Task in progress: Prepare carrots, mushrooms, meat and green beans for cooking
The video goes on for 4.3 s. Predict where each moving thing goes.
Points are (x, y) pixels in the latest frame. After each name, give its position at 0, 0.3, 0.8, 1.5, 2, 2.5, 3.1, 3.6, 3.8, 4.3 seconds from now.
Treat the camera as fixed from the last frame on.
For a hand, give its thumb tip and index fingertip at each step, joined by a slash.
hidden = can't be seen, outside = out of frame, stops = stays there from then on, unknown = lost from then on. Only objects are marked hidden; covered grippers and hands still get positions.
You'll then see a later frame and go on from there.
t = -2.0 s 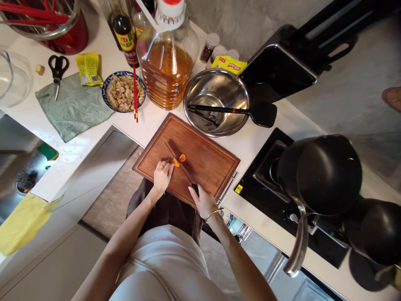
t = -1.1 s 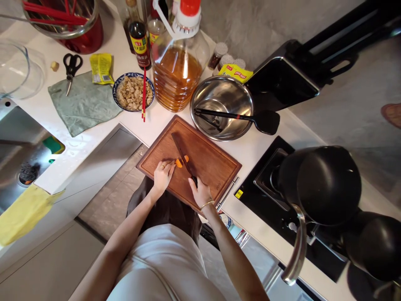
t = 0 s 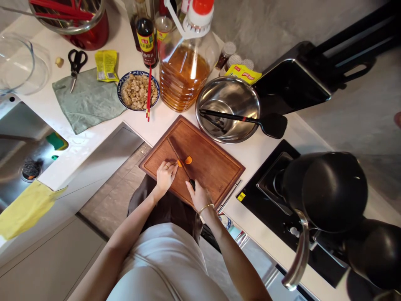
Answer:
right hand: (187, 182)/(191, 183) (186, 183)/(191, 183) (183, 177)/(189, 178) (190, 176)/(190, 177) (189, 180)/(190, 181) (185, 177)/(188, 174) (189, 181)/(191, 182) (183, 177)/(188, 176) (185, 177)/(188, 175) (183, 180)/(187, 180)

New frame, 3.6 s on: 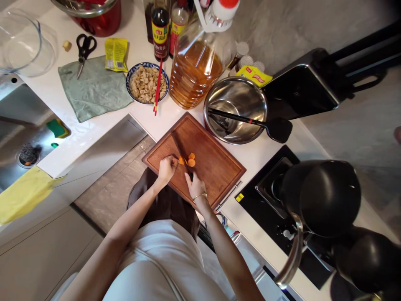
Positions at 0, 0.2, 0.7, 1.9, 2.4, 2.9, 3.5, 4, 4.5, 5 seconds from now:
black cleaver: (182, 156) (185, 153) (183, 157) (183, 155) (180, 157) (185, 174) (208, 189) (190, 188) (176, 181) (185, 178)
orange carrot pieces: (182, 161) (183, 160) (183, 160) (190, 161) (192, 163) (193, 161) (195, 163) (196, 168) (190, 166) (194, 167)
left hand: (177, 161)/(178, 164) (177, 161)/(178, 163) (177, 162)/(178, 164) (177, 161)/(177, 165) (180, 166)/(175, 162) (188, 166)/(181, 164) (189, 154)/(193, 149) (194, 163)/(200, 163) (196, 172)/(203, 166) (186, 155)/(188, 145)
right hand: (187, 174)/(190, 174) (188, 174)/(190, 172) (187, 176)/(190, 177) (186, 175)/(187, 175) (188, 181)/(192, 178) (191, 186)/(194, 181) (209, 209)/(196, 211) (185, 204)/(174, 204) (175, 193)/(165, 194) (183, 195)/(172, 197)

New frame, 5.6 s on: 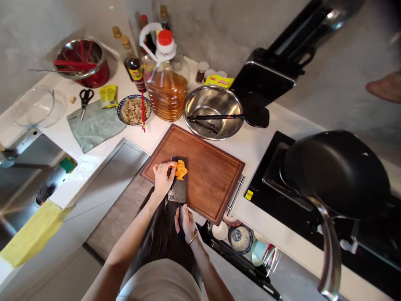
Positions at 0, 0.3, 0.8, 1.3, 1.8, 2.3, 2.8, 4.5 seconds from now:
black cleaver: (178, 187) (147, 195) (25, 291) outside outside outside outside (127, 224)
orange carrot pieces: (180, 170) (145, 173) (15, 266) outside hidden outside outside hidden
left hand: (173, 168)/(174, 164) (138, 181)/(136, 176) (19, 272)/outside outside unknown
right hand: (185, 204)/(176, 213) (168, 205)/(166, 219) (70, 259)/(91, 265) outside outside outside outside (149, 240)/(158, 231)

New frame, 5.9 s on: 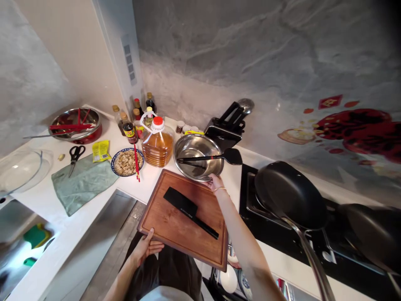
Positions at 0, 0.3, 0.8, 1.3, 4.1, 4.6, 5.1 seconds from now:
stainless steel bowl: (199, 156) (202, 161) (177, 199) (22, 216) outside outside hidden
black spatula: (211, 158) (217, 160) (193, 187) (41, 193) hidden outside outside
wooden cutting board: (186, 217) (187, 213) (179, 217) (158, 195) hidden hidden hidden
left hand: (152, 228)/(157, 235) (155, 221)/(160, 227) (157, 206)/(163, 214) unknown
right hand: (208, 174)/(209, 172) (217, 180)/(219, 178) (214, 213)/(217, 210) (110, 209)/(119, 202) unknown

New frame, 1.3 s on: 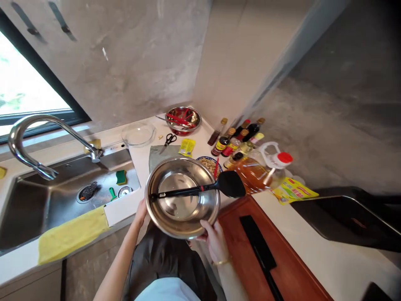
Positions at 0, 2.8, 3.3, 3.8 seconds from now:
stainless steel bowl: (182, 197) (67, 176) (66, 177) hidden
black spatula: (200, 189) hidden (78, 170) (68, 165)

